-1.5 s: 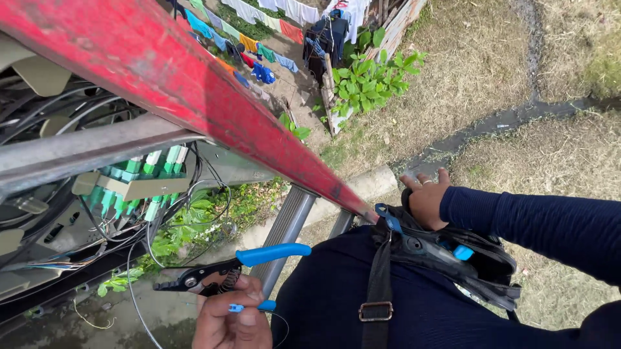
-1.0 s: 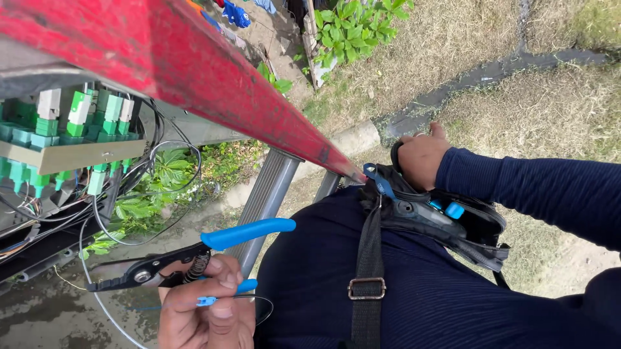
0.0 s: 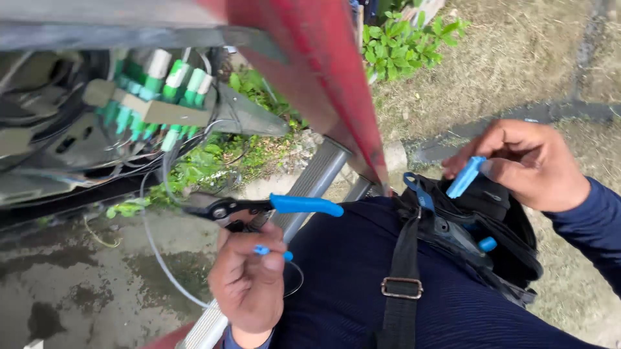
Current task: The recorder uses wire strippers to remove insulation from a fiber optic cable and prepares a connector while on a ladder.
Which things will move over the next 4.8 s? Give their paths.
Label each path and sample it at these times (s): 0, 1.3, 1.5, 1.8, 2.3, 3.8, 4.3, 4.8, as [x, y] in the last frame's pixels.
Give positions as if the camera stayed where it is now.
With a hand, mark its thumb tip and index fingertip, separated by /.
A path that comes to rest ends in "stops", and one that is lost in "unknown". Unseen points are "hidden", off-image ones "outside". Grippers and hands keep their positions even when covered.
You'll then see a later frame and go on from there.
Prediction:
blue-handled wire strippers: [257, 215] [250, 232] [241, 233] [241, 236] [263, 214] [214, 193] [214, 222] [212, 218]
blue plastic fiber guide: [467, 176] [261, 192] [261, 195] hidden hidden [208, 264] [187, 272] [198, 256]
thin black fiber cable with blue boot: [299, 271] [278, 320] [278, 323] [280, 323] [280, 331] [278, 285] [265, 307] [262, 295]
left hand: [280, 252]/[279, 245] [245, 265]/[262, 257] [234, 274]/[251, 263] [232, 281]/[245, 265] [270, 296]/[276, 284] [200, 285]/[169, 263] [174, 292]/[162, 249] [202, 267]/[173, 234]
right hand: [489, 170]/[483, 167] [275, 194]/[270, 180] [278, 199]/[271, 184] [282, 222]/[271, 202] [309, 230]/[302, 221] [240, 244]/[244, 230] [237, 270]/[240, 259] [232, 271]/[236, 260]

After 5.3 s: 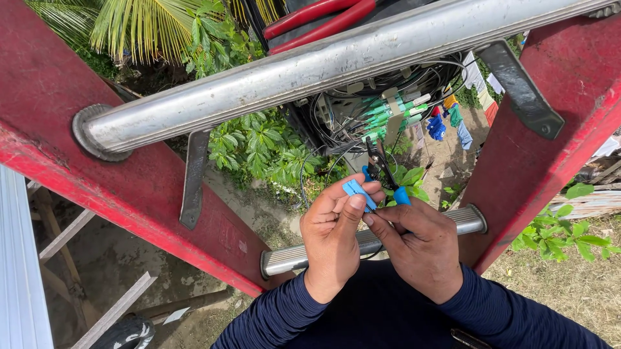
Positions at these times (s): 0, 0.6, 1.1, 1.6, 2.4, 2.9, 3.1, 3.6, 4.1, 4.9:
blue-handled wire strippers: [388, 181] [387, 182] [389, 190] [380, 197] [384, 193] [383, 201] [386, 198] [384, 200] [388, 196] [381, 201]
blue plastic fiber guide: [360, 195] [359, 196] [337, 196] [350, 200] [348, 199] [348, 199] [352, 198] [352, 199] [359, 198] [352, 201]
thin black fiber cable with blue boot: [376, 252] [378, 253] [359, 245] [371, 255] [372, 259] [367, 226] [370, 225] [369, 222] [373, 249] [369, 224]
left hand: [358, 199]/[360, 177] [362, 202]/[360, 178] [341, 203]/[341, 183] [353, 208]/[347, 181] [351, 205]/[346, 180] [347, 205]/[348, 185] [355, 204]/[352, 182] [353, 205]/[354, 187] [363, 210]/[358, 181] [353, 207]/[352, 186]
right hand: [368, 221]/[378, 215] [369, 223]/[379, 218] [383, 229]/[378, 209] [370, 235]/[371, 228] [369, 235]/[374, 225] [368, 234]/[374, 225] [370, 234]/[376, 225] [370, 232]/[377, 223] [375, 227]/[382, 223] [368, 232]/[378, 230]

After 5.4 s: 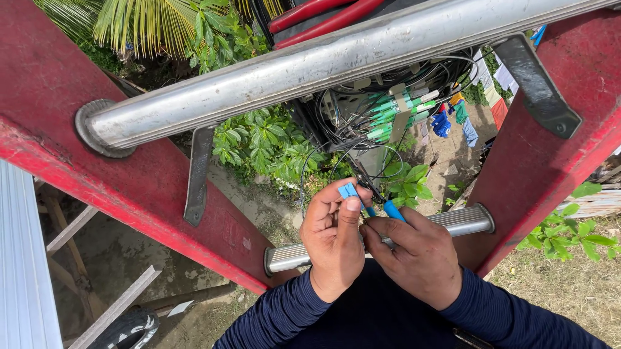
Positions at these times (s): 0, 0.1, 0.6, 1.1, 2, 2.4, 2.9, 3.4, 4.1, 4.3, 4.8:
blue-handled wire strippers: [380, 198] [381, 196] [384, 199] [386, 205] [435, 199] [420, 209] [414, 218] stops
blue plastic fiber guide: [350, 194] [351, 197] [352, 194] [341, 192] [342, 190] [352, 201] [357, 211] [361, 217] [363, 216] [362, 213] [359, 217]
thin black fiber cable with blue boot: [365, 238] [369, 242] [372, 221] [357, 237] [340, 243] [308, 182] [309, 191] stops
left hand: [354, 202]/[351, 183] [355, 203]/[351, 183] [354, 201]/[354, 184] [344, 196]/[346, 181] [338, 199]/[350, 188] [349, 209]/[359, 197] [356, 218]/[366, 203] [362, 224]/[368, 206] stops
right hand: [369, 235]/[372, 225] [369, 234]/[373, 225] [371, 230]/[378, 224] [377, 236]/[379, 222] [453, 233]/[432, 185] [432, 241]/[414, 183] [431, 247]/[415, 176] [433, 246]/[412, 174] [431, 246]/[411, 176] [429, 239]/[411, 173] [441, 236]/[410, 178]

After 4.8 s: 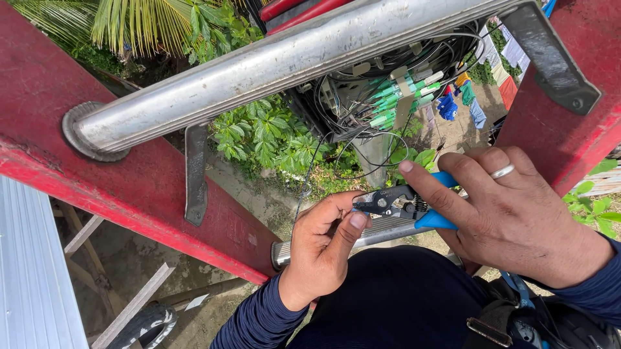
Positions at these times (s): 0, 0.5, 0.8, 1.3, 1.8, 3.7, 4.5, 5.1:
blue-handled wire strippers: [412, 204] [496, 153] [467, 205] [432, 205] [424, 208] outside outside outside
blue plastic fiber guide: [357, 208] [361, 211] [357, 208] [360, 210] [363, 213] [343, 220] [294, 216] [309, 212]
thin black fiber cable with blue boot: [306, 184] [304, 190] [299, 191] [305, 188] [305, 190] [348, 275] [305, 258] [320, 255]
left hand: [360, 216]/[366, 199] [356, 219]/[368, 205] [353, 217]/[365, 200] [356, 219]/[369, 201] [360, 223]/[366, 204] [348, 221]/[347, 209] [298, 212]/[294, 197] [310, 211]/[310, 192]
right hand: [443, 222]/[407, 165] [500, 180]/[479, 122] [488, 217]/[464, 148] [457, 242]/[422, 164] [457, 243]/[416, 168] outside outside outside

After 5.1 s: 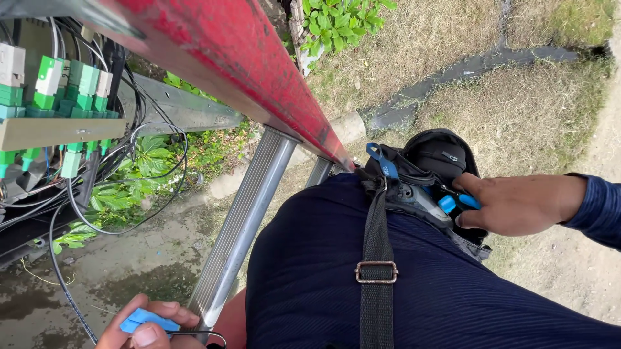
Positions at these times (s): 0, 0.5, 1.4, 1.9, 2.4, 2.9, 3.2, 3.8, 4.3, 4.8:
blue-handled wire strippers: [466, 199] [461, 183] [447, 184] [412, 188] [423, 194] stops
blue plastic fiber guide: [149, 322] [150, 322] [151, 323] [154, 321] [153, 325] [147, 325] [144, 316] [114, 340] outside [122, 332]
thin black fiber cable with blue boot: [206, 333] [208, 331] [209, 333] [209, 334] [208, 336] [210, 342] [209, 337] outside outside outside
black zippered case: [439, 157] [439, 157] [439, 157] [439, 157] [439, 157] [439, 157] [407, 144] [435, 132] outside outside
left hand: [142, 328]/[135, 300] [144, 326]/[139, 301] [147, 326]/[146, 303] [144, 331]/[147, 307] [141, 329]/[144, 307] [151, 329]/[149, 299] [133, 325]/[107, 326] outside outside/[138, 303] outside/[159, 316]
right hand: [460, 221]/[459, 197] [457, 203]/[440, 147] [434, 191]/[450, 165] [398, 208]/[413, 189] [378, 191]/[392, 170] [434, 155]/[392, 130] [433, 162]/[409, 122] [459, 156]/[433, 101] outside/[187, 295] outside/[124, 343]

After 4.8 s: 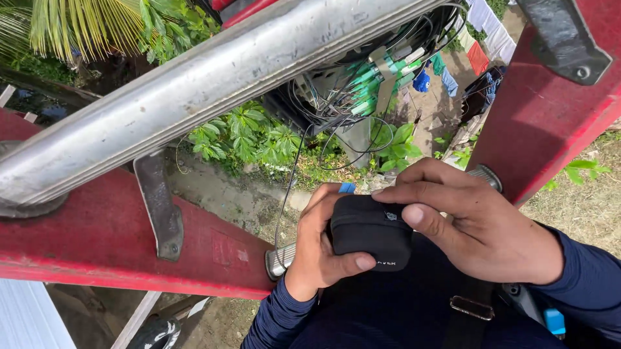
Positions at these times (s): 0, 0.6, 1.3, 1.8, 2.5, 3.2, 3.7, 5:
blue plastic fiber guide: [346, 189] hidden hidden [323, 172] hidden hidden hidden [298, 183]
thin black fiber cable with blue boot: [283, 208] [296, 200] [293, 254] [283, 229] stops
black zippered case: [371, 233] [339, 219] [333, 216] [359, 202] [326, 210] [338, 214] [330, 208] [352, 195]
left hand: [373, 264]/[359, 201] [312, 226]/[332, 188] [291, 230]/[323, 191] [322, 245]/[338, 181] [331, 240]/[330, 166] [314, 234]/[333, 165] [307, 223]/[326, 163] [386, 239]/[307, 161]
right hand: [413, 217]/[383, 192] [399, 239]/[395, 233] [366, 252]/[366, 241] [378, 229]/[384, 167] [378, 256]/[357, 171] [398, 190]/[375, 168] [385, 179]/[387, 163] [389, 205]/[392, 159]

